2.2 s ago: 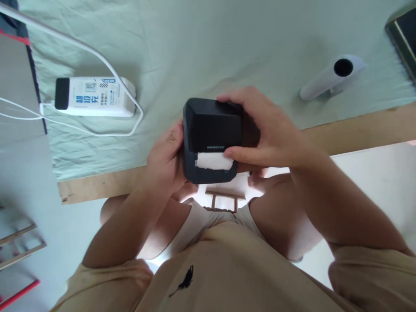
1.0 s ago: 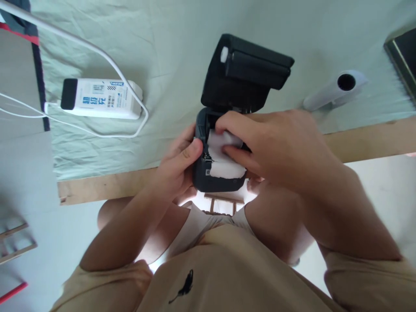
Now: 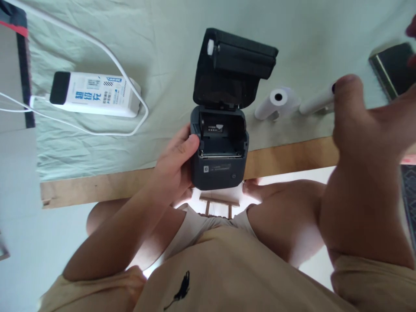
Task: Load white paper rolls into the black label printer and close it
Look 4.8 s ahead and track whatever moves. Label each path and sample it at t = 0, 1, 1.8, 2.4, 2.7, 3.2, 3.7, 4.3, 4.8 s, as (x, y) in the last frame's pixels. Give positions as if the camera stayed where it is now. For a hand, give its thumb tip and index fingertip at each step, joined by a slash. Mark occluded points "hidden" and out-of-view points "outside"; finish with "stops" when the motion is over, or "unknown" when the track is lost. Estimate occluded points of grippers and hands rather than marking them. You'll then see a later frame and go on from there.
white paper roll with wide black core: (318, 99) hidden (219, 133) (219, 142) (217, 143) (222, 148) (225, 170) (216, 169) (214, 165)
left hand: (202, 127)/(214, 130) (204, 126)/(214, 131) (199, 132)/(209, 127) (211, 156)/(202, 113) (217, 161)/(201, 112) (222, 166)/(200, 112) (218, 162)/(203, 116) (212, 144)/(211, 125) (188, 121)/(203, 130)

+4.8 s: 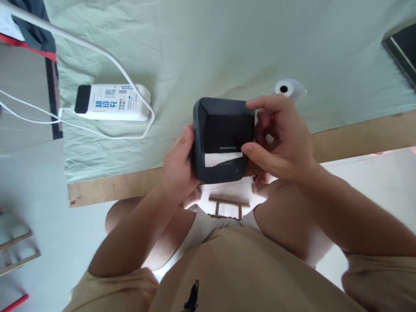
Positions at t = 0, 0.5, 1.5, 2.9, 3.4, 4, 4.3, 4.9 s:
white paper roll with narrow core: (283, 90) (283, 90) (283, 90) (242, 121) (226, 137) (228, 142) (228, 160) (226, 161)
white paper roll with wide black core: (222, 159) (232, 135) hidden (329, 67) stops
left hand: (195, 118)/(210, 127) (195, 119)/(212, 124) (207, 125)/(215, 128) (210, 124)/(216, 127) (206, 128)/(214, 129) (230, 157)/(209, 115) (231, 157)/(210, 118) (219, 141)/(213, 121)

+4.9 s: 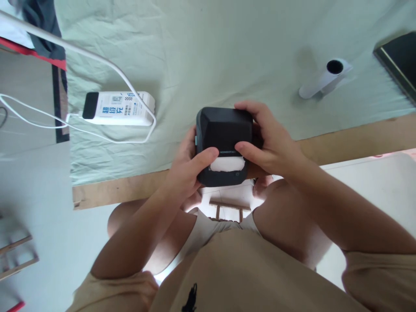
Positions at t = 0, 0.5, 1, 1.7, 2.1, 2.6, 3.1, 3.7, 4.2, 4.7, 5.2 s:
white paper roll with narrow core: (228, 164) (226, 164) (227, 164) (231, 141) (229, 143) (306, 86) (267, 107) stops
white paper roll with wide black core: (324, 78) (324, 78) (324, 78) (324, 78) (324, 78) (324, 78) (324, 78) (323, 80) (326, 82) (311, 87) (251, 129)
left hand: (221, 145)/(215, 126) (197, 123)/(211, 135) (195, 126)/(212, 134) (196, 126)/(210, 132) (198, 124)/(218, 128) (203, 127)/(215, 130) (204, 126)/(216, 132) (206, 125)/(217, 133) (206, 126)/(216, 133) (211, 131)/(216, 133) (224, 145)/(219, 128)
right hand: (231, 147)/(229, 110) (242, 150)/(242, 119) (241, 147)/(243, 134) (264, 113)/(265, 116) (233, 143)/(223, 127) (295, 93)/(296, 73) (256, 123)/(261, 98) (297, 97)/(318, 59) (300, 96)/(324, 63) (293, 105)/(302, 72) (251, 135)/(249, 111)

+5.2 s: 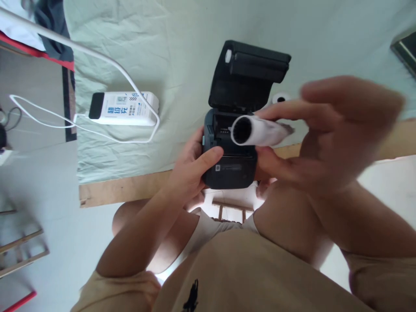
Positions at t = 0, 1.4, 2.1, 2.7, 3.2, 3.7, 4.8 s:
white paper roll with wide black core: (257, 131) (232, 130) (229, 139) (229, 142) (230, 142) (231, 166) (225, 170)
left hand: (228, 146)/(223, 129) (225, 148)/(222, 129) (224, 147)/(222, 131) (224, 157)/(221, 128) (231, 162)/(223, 131) (234, 168)/(218, 122) (211, 134)/(217, 137)
right hand: (256, 137)/(255, 111) (242, 129)/(239, 133) (250, 146)/(243, 155) (238, 166)/(233, 171) (239, 170)/(241, 177) (285, 134)/(302, 105) (247, 142)/(269, 169)

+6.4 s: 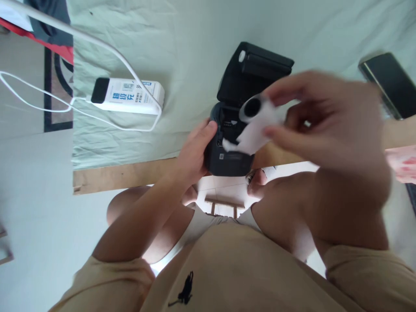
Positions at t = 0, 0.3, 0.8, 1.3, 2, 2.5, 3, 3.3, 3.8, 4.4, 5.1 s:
white paper roll with narrow core: (272, 103) (272, 103) (272, 103) (268, 106) (240, 125) (241, 129) (234, 136) (233, 137) (233, 156) (233, 151) (232, 149)
white paper roll with wide black core: (257, 118) (330, 75) (306, 85) stops
left hand: (213, 118)/(224, 124) (217, 119)/(224, 127) (216, 119)/(223, 124) (217, 117)/(222, 124) (228, 124)/(226, 122) (229, 124)/(226, 124) (239, 146)/(223, 121) (238, 146)/(220, 120) (231, 136)/(221, 119) (210, 117)/(218, 115) (201, 114)/(212, 122)
right hand: (262, 122)/(263, 100) (305, 74)/(320, 76) (303, 89)/(310, 67) (262, 115)/(259, 89) (249, 129)/(248, 131) (252, 127)/(248, 135) (262, 130)/(263, 118) (290, 110)/(294, 82) (236, 141)/(236, 104) (237, 138)/(239, 96) (243, 139)/(252, 100)

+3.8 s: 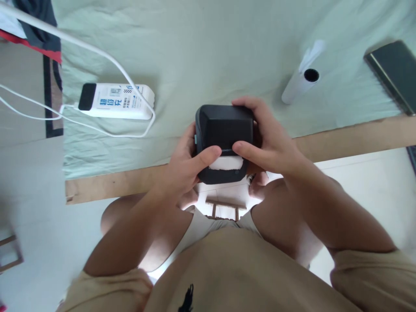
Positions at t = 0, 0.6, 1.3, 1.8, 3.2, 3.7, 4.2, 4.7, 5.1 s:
white paper roll with narrow core: (226, 163) (226, 157) (225, 156) (227, 137) (259, 109) (259, 109) (259, 109) (259, 109) hidden
white paper roll with wide black core: (301, 84) (301, 84) (301, 84) (301, 84) (301, 84) (300, 90) (290, 90) (291, 91) (244, 112)
left hand: (222, 143)/(213, 123) (200, 123)/(209, 119) (191, 119)/(204, 127) (188, 116)/(206, 130) (194, 121)/(211, 124) (196, 120)/(210, 124) (190, 119)/(212, 123) (192, 119)/(212, 123) (213, 130)/(211, 120)
right hand: (229, 147)/(228, 107) (230, 143)/(231, 98) (235, 147)/(244, 103) (236, 123)/(234, 124) (285, 102)/(308, 48) (280, 100)/(300, 67) (276, 110)/(296, 78) (278, 104)/(293, 70) (249, 129)/(255, 97)

